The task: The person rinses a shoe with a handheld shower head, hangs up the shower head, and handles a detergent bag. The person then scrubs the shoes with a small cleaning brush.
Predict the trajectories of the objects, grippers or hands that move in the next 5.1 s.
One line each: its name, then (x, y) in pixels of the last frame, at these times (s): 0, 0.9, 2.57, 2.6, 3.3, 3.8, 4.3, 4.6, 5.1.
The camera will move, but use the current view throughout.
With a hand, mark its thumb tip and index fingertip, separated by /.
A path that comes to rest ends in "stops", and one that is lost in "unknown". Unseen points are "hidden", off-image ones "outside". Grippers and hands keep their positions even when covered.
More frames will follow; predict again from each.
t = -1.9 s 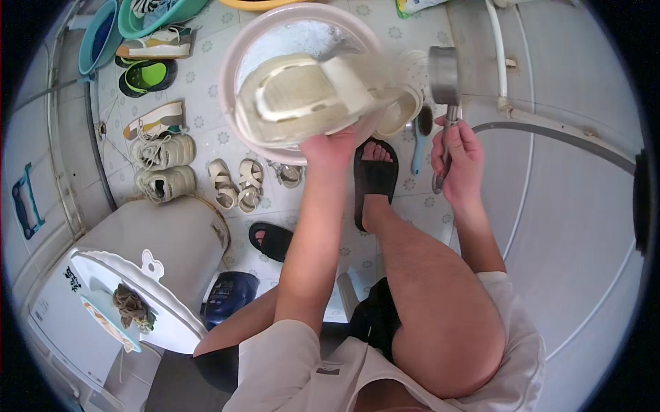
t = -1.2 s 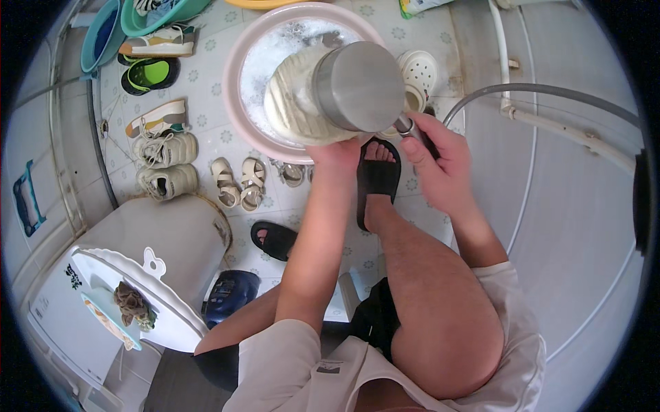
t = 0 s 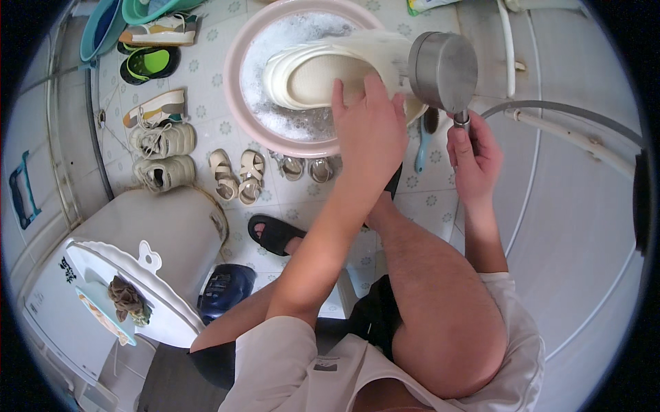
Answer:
white clog: (335, 72) (311, 53) (239, 69) (240, 68) (231, 82) (236, 134) (224, 132) (194, 151) (223, 185)
metal handheld shower head: (444, 72) (473, 70) hidden hidden hidden (443, 116) (443, 141) (447, 130) (447, 130)
left hand: (395, 102)/(376, 82) (294, 78)/(316, 50) (177, 101)/(213, 64) (178, 98)/(214, 62) (155, 125)/(199, 84) (164, 176)/(192, 146) (171, 162)/(200, 136) (155, 176)/(172, 150) (187, 209)/(200, 187)
right hand: (455, 127)/(452, 111) (472, 122)/(462, 109) unknown

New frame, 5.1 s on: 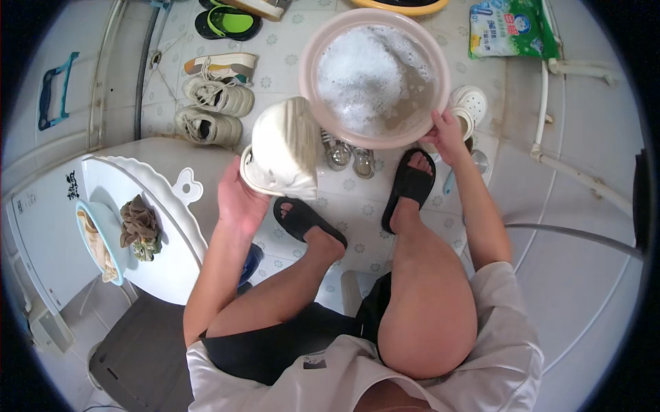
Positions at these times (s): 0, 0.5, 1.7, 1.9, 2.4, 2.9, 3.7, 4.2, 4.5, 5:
white clog: (282, 148) (247, 152) (427, 89) (419, 86) (410, 90) (400, 85) (408, 87) (407, 84) (406, 84) (429, 95)
white clog: (465, 111) (465, 111) (465, 111) (465, 111) (454, 120) (421, 111) (445, 111) (426, 108) stops
pink plastic basin: (374, 78) (319, 61) (308, 48) stops
left hand: (238, 159)/(257, 143) (242, 170)/(263, 153) (379, 91)/(376, 105) (394, 106)/(379, 91) (381, 106)/(361, 91) (373, 98)/(359, 86) (384, 97)/(368, 88) (375, 107)/(351, 89) (376, 105)/(348, 87) (350, 136)/(339, 102)
right hand: (433, 109)/(426, 105) (375, 89)/(370, 87) (404, 113)/(408, 101) (400, 110)/(413, 98) (450, 111)/(480, 116) (444, 103)/(442, 101) (447, 121)/(453, 111) (422, 120)/(430, 107) (423, 120)/(437, 106) (499, 43)/(507, 53)

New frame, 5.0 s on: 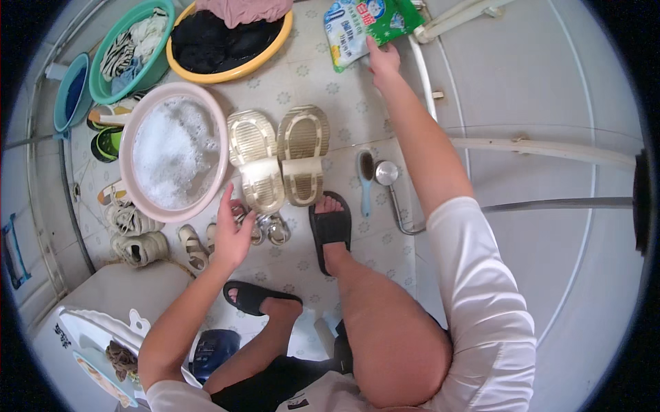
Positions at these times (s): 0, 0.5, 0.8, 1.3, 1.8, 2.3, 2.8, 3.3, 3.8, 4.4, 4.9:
green and white detergent bag: (369, 26) (399, 30) (251, 101) (215, 112) (243, 105) (248, 103) (276, 140) (293, 156) (244, 145) (241, 141) (223, 115)
left hand: (252, 214)/(230, 185) (276, 185)/(266, 153) (248, 173)/(276, 140) (201, 190)/(189, 154) (214, 169)/(202, 150) (212, 165)/(199, 147) (209, 201)/(199, 179) (225, 210)/(218, 177) (175, 202)/(167, 180) (180, 202)/(172, 173) (163, 183)/(152, 156)
right hand: (369, 38)/(384, 42) (434, 28)/(424, 20) (357, 76)/(333, 64) (357, 92)/(350, 74) (344, 112)/(345, 101) (329, 105)/(334, 99) (330, 165)/(330, 154) (333, 186)/(338, 177) (295, 183)/(299, 176) (289, 178)/(297, 172) (278, 127)/(287, 124)

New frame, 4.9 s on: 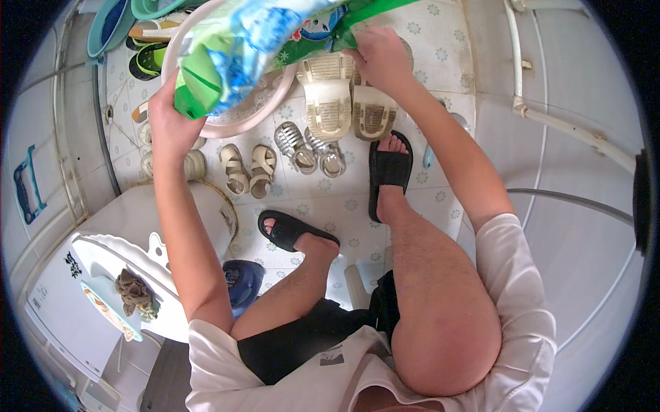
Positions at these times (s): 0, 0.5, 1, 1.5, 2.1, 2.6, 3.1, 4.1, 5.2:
white clog: (375, 101) (375, 101) (375, 101) (375, 101) (375, 101) (375, 101) (375, 101) (404, 84) (436, 54)
green and white detergent bag: (284, 33) (276, 33) (344, 29) (368, 25) (509, 55) (468, 24) outside stops
light blue cleaning brush: (428, 152) (428, 152) (428, 152) (428, 152) (428, 152) (428, 152) (444, 123) (429, 97) (451, 77)
left hand: (207, 94)/(198, 64) (222, 86)/(206, 64) (288, 70)/(280, 43) (329, 61)/(339, 57) (404, 113)/(416, 121) (356, 112)/(358, 107) (370, 105)/(350, 93) (367, 96)/(346, 71) (377, 63)/(351, 25)
right hand: (347, 52)/(358, 51) (369, 38)/(389, 41) (423, 52)/(434, 57) (498, 10)/(495, 2) (563, 62)/(566, 54) (509, 24)/(509, 20) (435, 129)/(442, 127) (417, 105)/(419, 97) (432, 85)/(421, 94)

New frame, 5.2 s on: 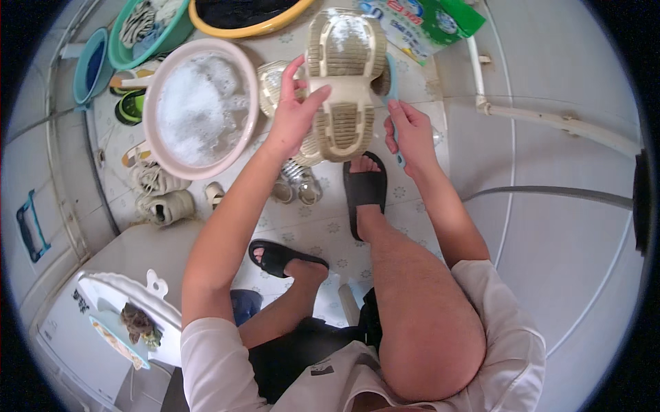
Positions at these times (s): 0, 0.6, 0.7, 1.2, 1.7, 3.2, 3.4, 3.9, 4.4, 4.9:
white clog: (343, 88) (145, 212) (141, 215) (127, 217) (171, 238) (209, 220) (212, 220) (216, 212) (225, 208) (228, 205)
light blue cleaning brush: (392, 95) (224, 71) (196, 77) (204, 120) (206, 125) (208, 164) (240, 118) (215, 148) (244, 112) (213, 141)
left hand: (332, 90)/(304, 56) (195, 170)/(205, 147) (182, 182)/(189, 162) (174, 188)/(186, 166) (238, 163)/(240, 140) (270, 180)/(263, 158) (270, 179)/(265, 158) (273, 177)/(268, 156) (279, 176)/(273, 156) (278, 178)/(271, 157)
right hand: (391, 101)/(382, 111) (258, 66)/(261, 60) (224, 67)/(232, 60) (227, 110)/(229, 105) (269, 109)/(263, 100) (262, 145)/(248, 129) (290, 112)/(284, 98) (263, 147)/(249, 129) (284, 109)/(278, 96) (263, 134)/(254, 118)

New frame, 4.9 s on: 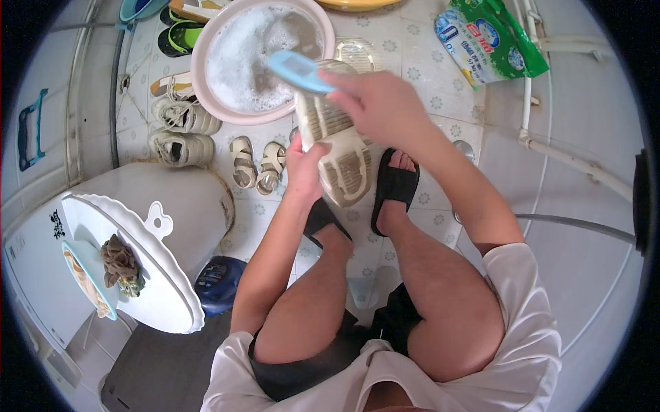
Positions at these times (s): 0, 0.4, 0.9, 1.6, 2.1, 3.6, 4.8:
white clog: (334, 132) (333, 129) (334, 126) (318, 121) (318, 117) (331, 123) (337, 127)
light blue cleaning brush: (304, 75) (347, 55) (302, 98) (297, 113) (345, 70) (296, 117) (331, 104)
left hand: (327, 147)/(324, 124) (325, 138)/(326, 119) (323, 138)/(323, 120) (308, 132)/(312, 113) (306, 125)/(318, 107) (319, 139)/(324, 117) (321, 132)/(332, 116)
right hand: (342, 93)/(334, 76) (367, 82)/(360, 61) (343, 128)/(329, 99) (333, 149)/(319, 119) (359, 113)/(352, 83) (346, 148)/(320, 123) (375, 122)/(355, 94)

